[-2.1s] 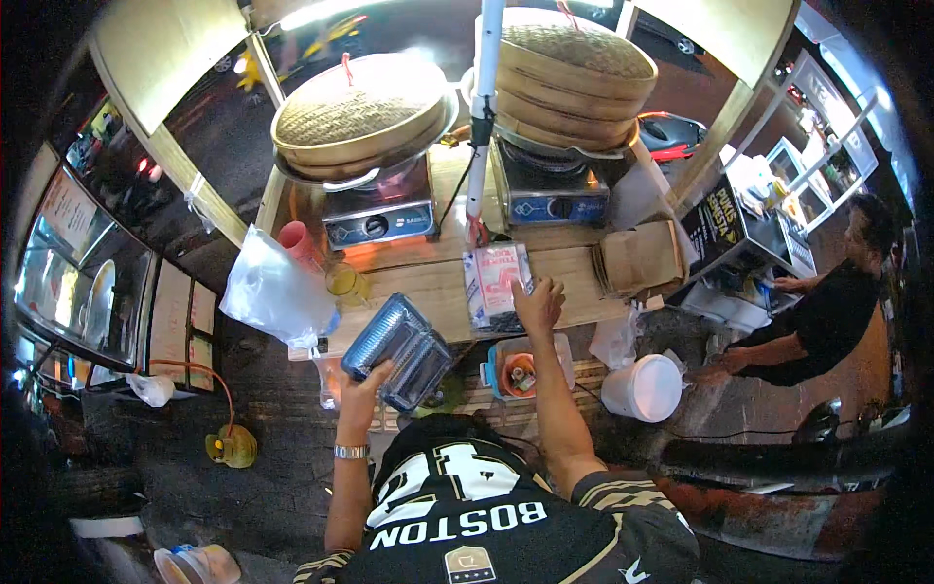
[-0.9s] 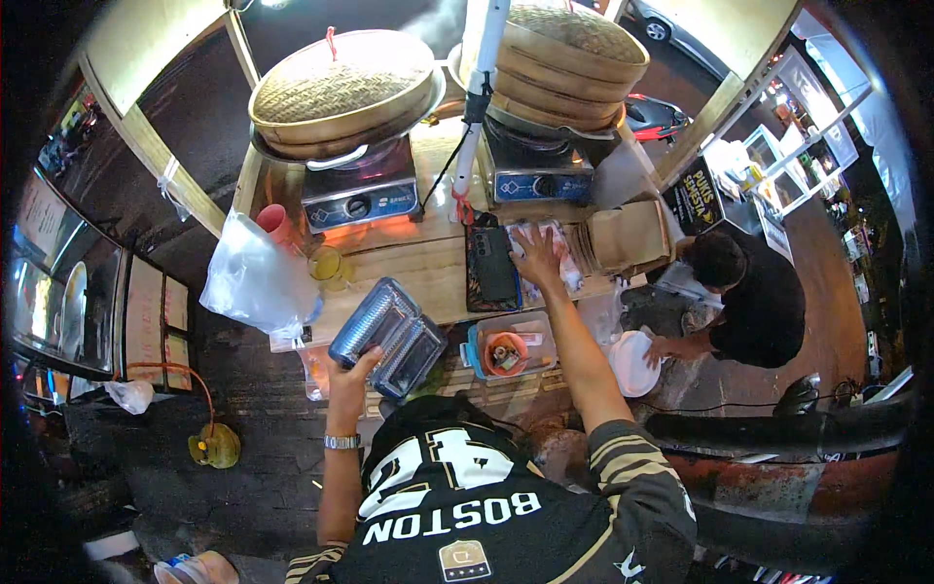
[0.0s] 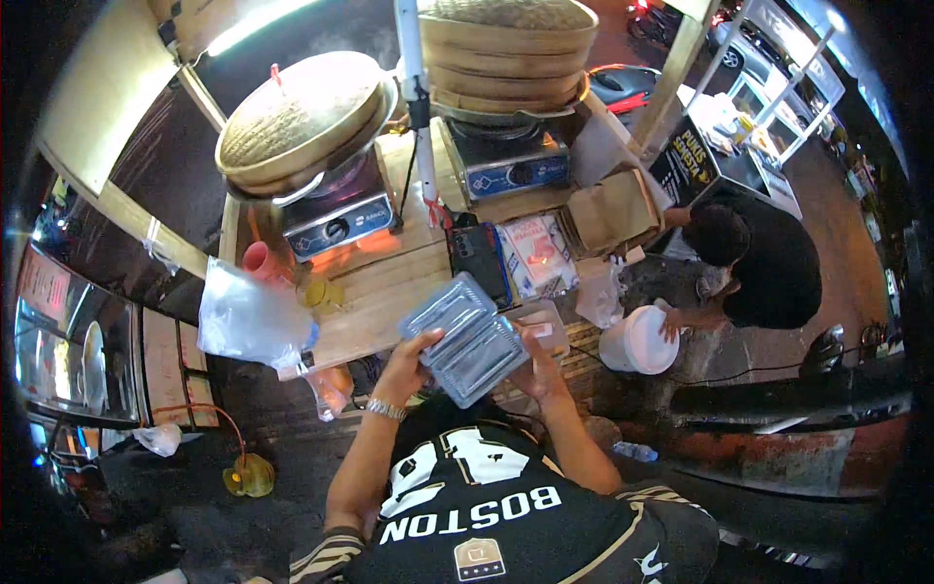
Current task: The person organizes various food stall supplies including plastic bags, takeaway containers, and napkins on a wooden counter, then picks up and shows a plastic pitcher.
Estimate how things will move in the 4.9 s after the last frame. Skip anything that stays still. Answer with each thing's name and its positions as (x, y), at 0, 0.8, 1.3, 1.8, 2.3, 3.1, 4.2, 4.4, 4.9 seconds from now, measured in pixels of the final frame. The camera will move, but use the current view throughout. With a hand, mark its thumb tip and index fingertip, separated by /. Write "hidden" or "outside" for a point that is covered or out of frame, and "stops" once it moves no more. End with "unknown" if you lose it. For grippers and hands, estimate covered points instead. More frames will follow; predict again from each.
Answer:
stack of clear plastic takeaway containers: (464, 339) (532, 257) stops
left hand: (436, 334)/(443, 326) (462, 279)/(435, 279) (449, 297)/(440, 301) (426, 436)/(419, 442) (428, 457)/(423, 444) (465, 513)/(443, 496) (456, 515)/(437, 497) (435, 523)/(424, 500) (431, 516)/(425, 492)
right hand: (528, 332)/(500, 323) (558, 268)/(565, 269) (567, 273)/(575, 272) (523, 349)/(523, 354) (503, 354)/(505, 358) (496, 488)/(517, 473) (486, 495)/(501, 474) (478, 492)/(490, 480) (474, 490)/(484, 482)

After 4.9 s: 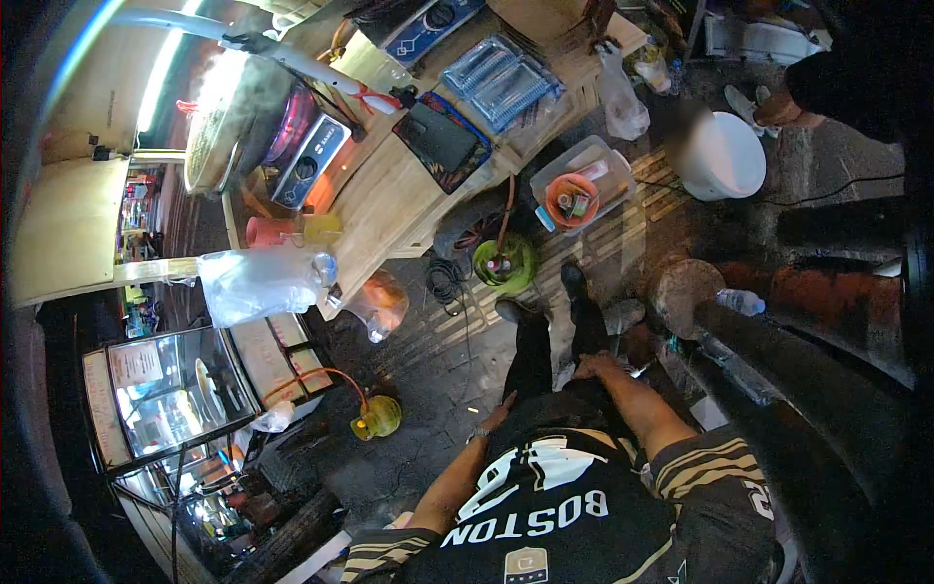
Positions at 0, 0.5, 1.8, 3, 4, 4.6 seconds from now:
right hand: (571, 373)/(584, 362) (577, 369)/(590, 361) (325, 152)/(349, 144) (488, 283)/(495, 280) (570, 362)/(576, 344) (566, 359)/(575, 347)

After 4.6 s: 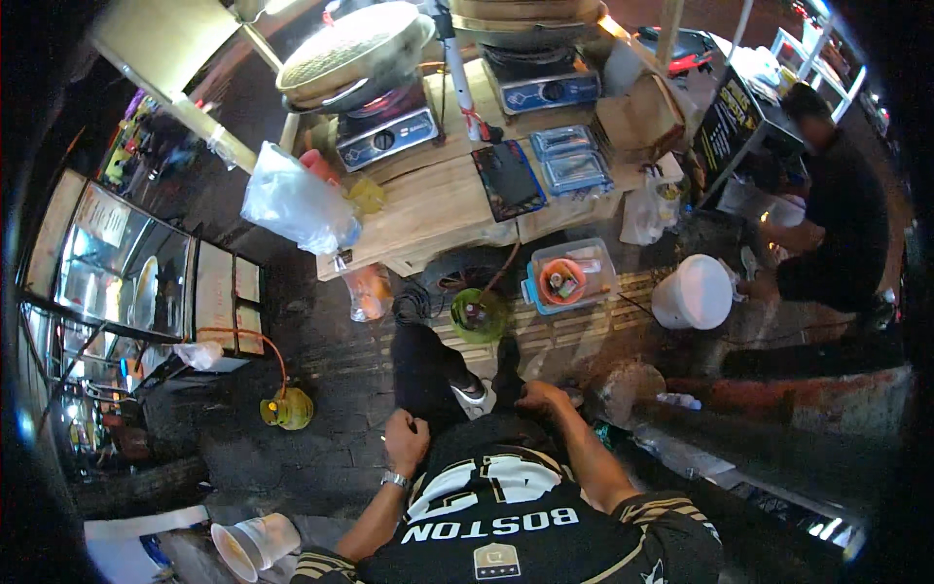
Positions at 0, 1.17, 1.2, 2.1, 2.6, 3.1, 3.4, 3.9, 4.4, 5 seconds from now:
left hand: (418, 420)/(409, 425) (443, 419)/(431, 386) (443, 420)/(431, 387) (444, 418)/(431, 386) (447, 417)/(435, 385) (453, 415)/(441, 383) (455, 413)/(443, 381) (456, 415)/(444, 383) (403, 374)/(402, 355) (476, 436)/(480, 422)
right hand: (515, 407)/(523, 402) (529, 383)/(535, 382) (529, 381)/(534, 378) (495, 179)/(504, 170) (498, 190)/(511, 161) (489, 183)/(508, 156) (501, 183)/(517, 157) (497, 356)/(499, 352) (531, 311)/(527, 311) (526, 413)/(526, 409)

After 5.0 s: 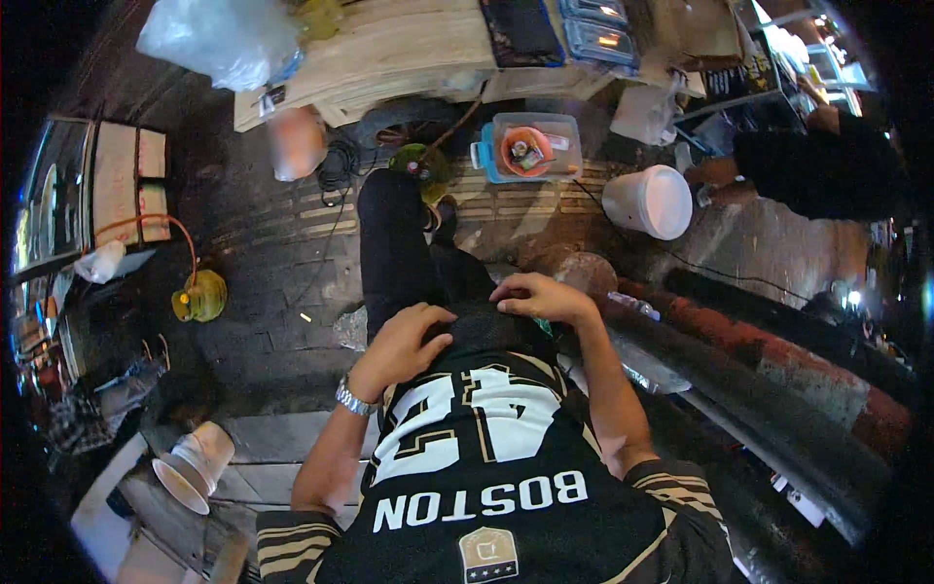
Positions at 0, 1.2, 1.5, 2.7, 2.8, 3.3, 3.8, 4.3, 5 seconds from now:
left hand: (450, 336)/(452, 317) (481, 312)/(476, 291) (434, 269)/(433, 265) (433, 366)/(425, 365) (437, 355)/(430, 351) (447, 353)/(449, 321) (444, 342)/(437, 308) (450, 341)/(435, 315) (443, 370)/(451, 357)
right hand: (503, 305)/(501, 300) (524, 301)/(540, 311) (436, 293)/(449, 292) (491, 339)/(477, 322) (485, 335)/(472, 317) (487, 325)/(481, 307) (491, 321)/(481, 295) (482, 314)/(481, 295) (492, 311)/(465, 302)

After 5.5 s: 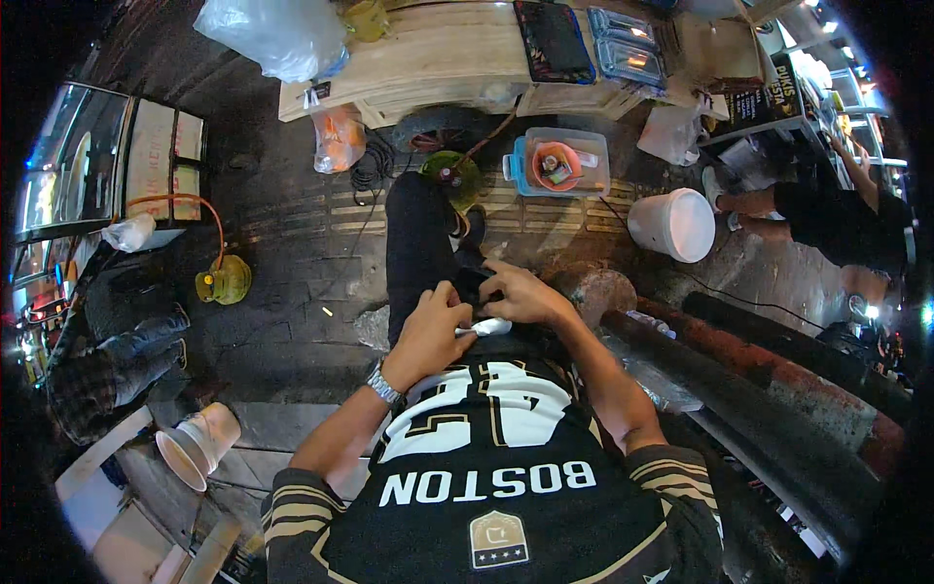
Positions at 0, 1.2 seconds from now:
left hand: (472, 335)/(465, 321) (428, 367)/(424, 361)
right hand: (488, 312)/(484, 302) (534, 321)/(530, 311)

